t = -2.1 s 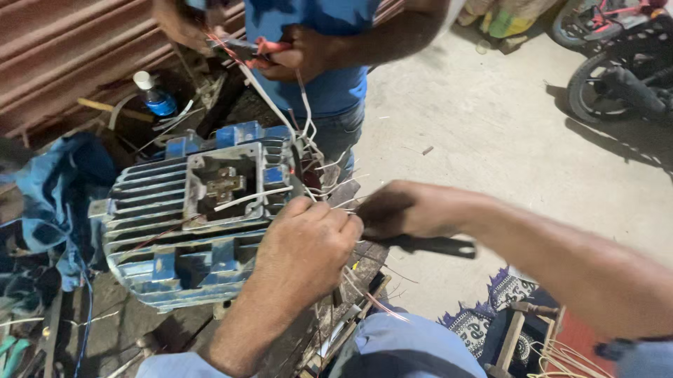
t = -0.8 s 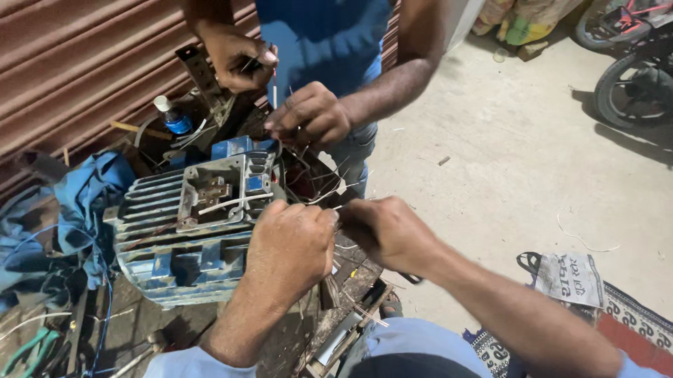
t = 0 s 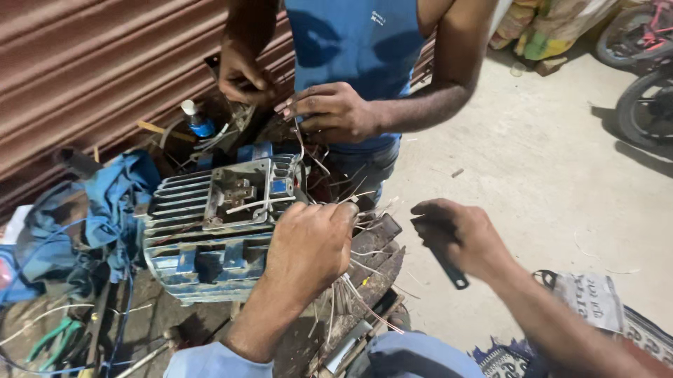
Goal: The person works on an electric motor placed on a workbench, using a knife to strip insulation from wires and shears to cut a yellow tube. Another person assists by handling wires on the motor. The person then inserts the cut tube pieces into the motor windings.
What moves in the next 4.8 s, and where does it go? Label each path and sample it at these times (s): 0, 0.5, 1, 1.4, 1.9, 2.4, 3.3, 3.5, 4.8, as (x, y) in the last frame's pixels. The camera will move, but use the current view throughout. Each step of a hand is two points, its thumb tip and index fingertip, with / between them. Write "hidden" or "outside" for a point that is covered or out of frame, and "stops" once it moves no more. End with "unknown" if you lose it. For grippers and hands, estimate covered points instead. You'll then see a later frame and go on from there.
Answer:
black-handled knife: (444, 255) (446, 247) (447, 240) (448, 234) (407, 261) hidden hidden (475, 249) hidden
bunch of white motor lead wires: (355, 215) (354, 209) (352, 207) (363, 213) (345, 230) (347, 231) (365, 232) (361, 234) (358, 231)
left hand: (346, 227)/(344, 220) (348, 221)/(346, 212) (346, 218)/(343, 212) (348, 222)/(354, 204) (333, 254)/(348, 229) (332, 249)/(346, 232) (337, 249)/(354, 236) (338, 251)/(353, 236) (340, 256)/(349, 236)
right hand: (423, 231)/(411, 212) (371, 222)/(365, 205) (364, 224)/(361, 207) (436, 230)/(432, 208) (389, 267)/(365, 246) (365, 250)/(365, 251) (391, 260)/(400, 259) (427, 246)/(432, 233) (411, 245)/(413, 230)

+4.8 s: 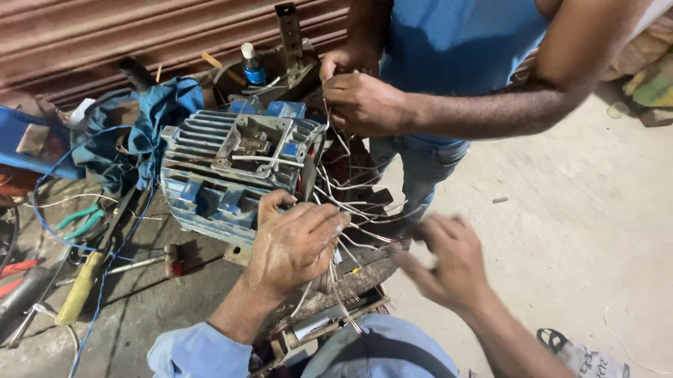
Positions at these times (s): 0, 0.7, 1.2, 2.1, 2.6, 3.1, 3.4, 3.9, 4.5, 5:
black-handled knife: hidden hidden hidden hidden (435, 244) (430, 285) (482, 313) (455, 287) (459, 281) (462, 293)
bunch of white motor lead wires: (355, 218) (352, 217) (350, 218) (354, 219) (352, 217) (348, 222) (338, 225) (343, 221) (355, 219) (390, 208)
left hand: (330, 237)/(344, 220) (332, 237)/(343, 219) (334, 234)/(340, 221) (333, 225)/(333, 219) (332, 229)/(333, 223) (322, 237)/(338, 222) (330, 232)/(328, 221) (274, 187)/(269, 186) (208, 171)/(217, 175) (297, 109)/(303, 119)
right hand: (405, 252)/(415, 238) (376, 235)/(362, 253) (409, 244)/(419, 225) (380, 241)/(375, 221) (429, 238)/(427, 222) (381, 256)/(376, 254) (441, 274)/(432, 267) (448, 268)/(444, 266) (447, 252)/(439, 245) (447, 271)/(434, 258)

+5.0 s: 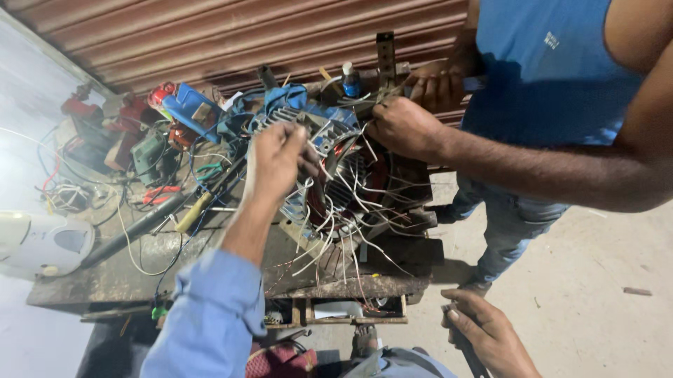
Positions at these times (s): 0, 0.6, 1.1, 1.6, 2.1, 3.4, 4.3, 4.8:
black-handled knife: (465, 344) (493, 371) outside outside (430, 300) hidden hidden hidden
bunch of white motor lead wires: (342, 218) (378, 236) stops
left hand: (303, 125)/(312, 134) (286, 237)/(272, 198) (364, 267)/(364, 216) (380, 244)/(377, 195) (348, 272)/(328, 225) (370, 255)/(346, 202) (376, 226)/(338, 185) (358, 208)/(339, 180)
right hand: (454, 315)/(446, 298) (484, 332)/(477, 322) (484, 341)/(479, 329) (481, 348)/(473, 337) (417, 271)/(417, 255) (386, 246)/(386, 239) (376, 248)/(378, 243) (381, 222)/(387, 209)

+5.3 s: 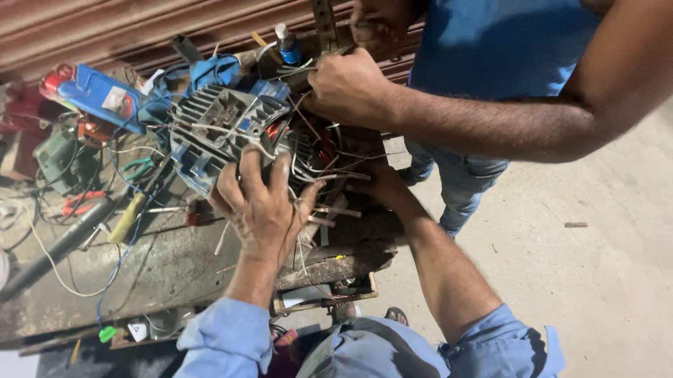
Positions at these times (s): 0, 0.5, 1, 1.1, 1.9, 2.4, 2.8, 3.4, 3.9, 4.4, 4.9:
bunch of white motor lead wires: (321, 189) (321, 189) (286, 220) (286, 216) (291, 222) (301, 212) (342, 216) (334, 209) (328, 203) stops
left hand: (318, 187)/(285, 163) (327, 222)/(291, 176) (306, 284)/(280, 258) (306, 288)/(280, 261) (318, 300)/(249, 247) (300, 235)/(260, 184) (322, 209)/(340, 183) (346, 178)/(384, 142) (231, 318)/(194, 290) (130, 284)/(139, 286) (103, 278)/(89, 238)
right hand: (350, 190)/(350, 170) (340, 226)/(357, 210) (306, 215)/(308, 195) (309, 204)/(310, 197) (314, 203)/(311, 156) (317, 196)/(322, 141) (336, 193)/(337, 169) (364, 178)/(366, 155) (327, 275)/(328, 260) (337, 248)/(343, 238) (430, 296)/(450, 277)

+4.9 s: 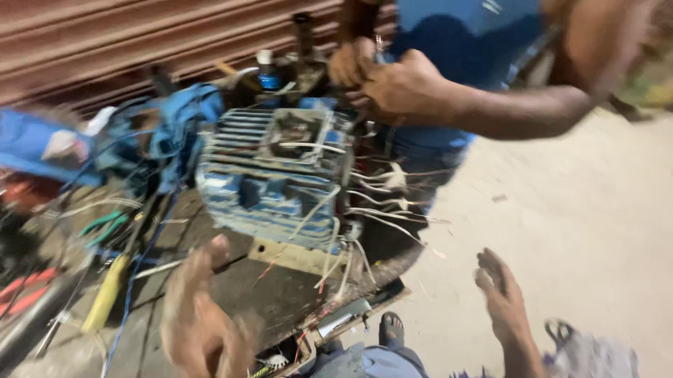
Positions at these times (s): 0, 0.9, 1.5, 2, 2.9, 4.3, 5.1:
bunch of white motor lead wires: (373, 205) (373, 205) (373, 205) (373, 205) (374, 209) (391, 212) (391, 212)
left hand: (248, 312)/(213, 268) (471, 324)/(507, 325) (456, 347)/(435, 296) (423, 255)/(419, 232) (410, 233)/(410, 231) (365, 276)/(326, 256) (318, 160)/(295, 132)
right hand: (482, 272)/(487, 253) outside/(496, 352) (466, 365)/(469, 355) (427, 333)/(425, 320) (465, 268)/(454, 258) (401, 271)/(399, 265) (404, 267)/(400, 258)

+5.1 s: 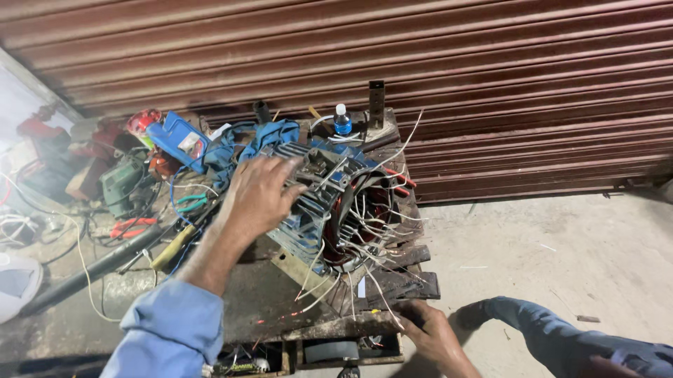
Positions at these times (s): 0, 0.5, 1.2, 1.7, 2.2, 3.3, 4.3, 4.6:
long yellow tube: hidden hidden hidden (584, 337) (534, 306) outside (242, 253) (242, 253)
yellow-handled shears: (196, 225) (196, 225) (196, 225) (196, 225) (196, 225) (196, 225) (189, 238) (212, 226)
left hand: (307, 185)/(297, 160) (302, 160)/(307, 137) (362, 144)/(367, 133) (354, 313)/(354, 303) (540, 320)/(553, 310) outside (145, 282)/(145, 276) (173, 233)/(175, 237)
right hand: (398, 319)/(399, 310) (459, 343)/(457, 341) (452, 242)/(454, 233) (444, 257)/(439, 249) outside/(562, 373) (434, 323)/(432, 312) (341, 254)/(330, 239) (394, 160)/(385, 155)

